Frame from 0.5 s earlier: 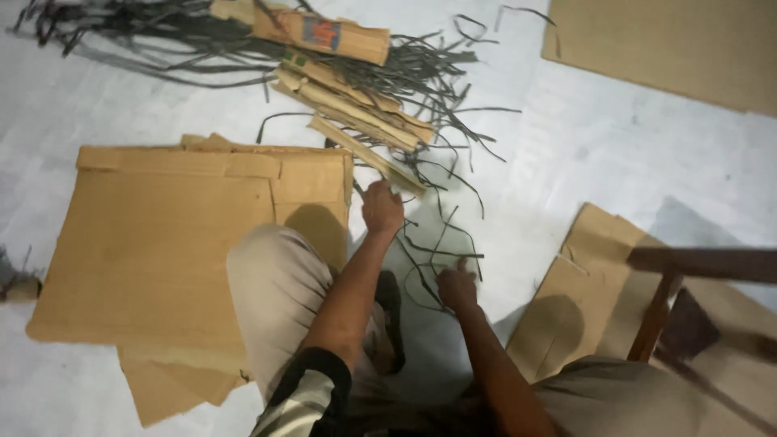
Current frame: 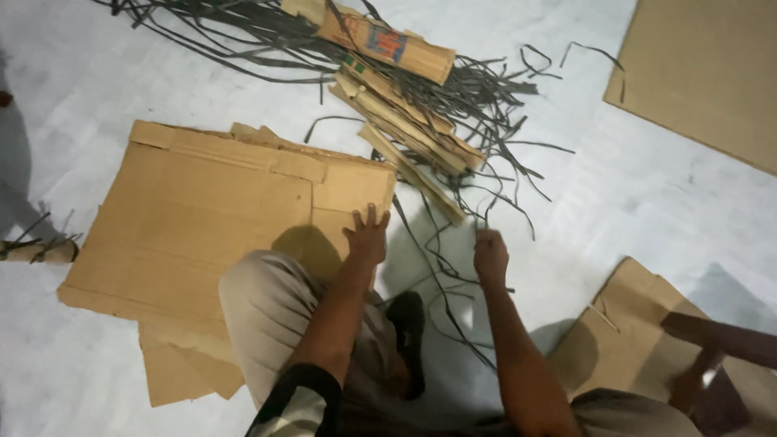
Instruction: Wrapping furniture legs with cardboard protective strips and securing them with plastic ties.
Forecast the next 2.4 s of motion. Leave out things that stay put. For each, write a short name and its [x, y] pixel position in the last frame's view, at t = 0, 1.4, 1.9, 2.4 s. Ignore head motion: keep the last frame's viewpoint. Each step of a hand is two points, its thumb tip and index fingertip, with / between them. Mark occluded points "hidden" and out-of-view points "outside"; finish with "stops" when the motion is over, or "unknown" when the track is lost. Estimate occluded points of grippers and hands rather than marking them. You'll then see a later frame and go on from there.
bundle of folded cardboard strips: [410, 140] [441, 216] [452, 241] [434, 236]
left hand: [379, 252]/[386, 215] [387, 247]/[395, 217] [476, 275]/[472, 267] [457, 273]/[444, 268]
right hand: [481, 233]/[478, 234] [479, 273]/[487, 269] [497, 304]/[496, 304] [473, 310]/[478, 298]

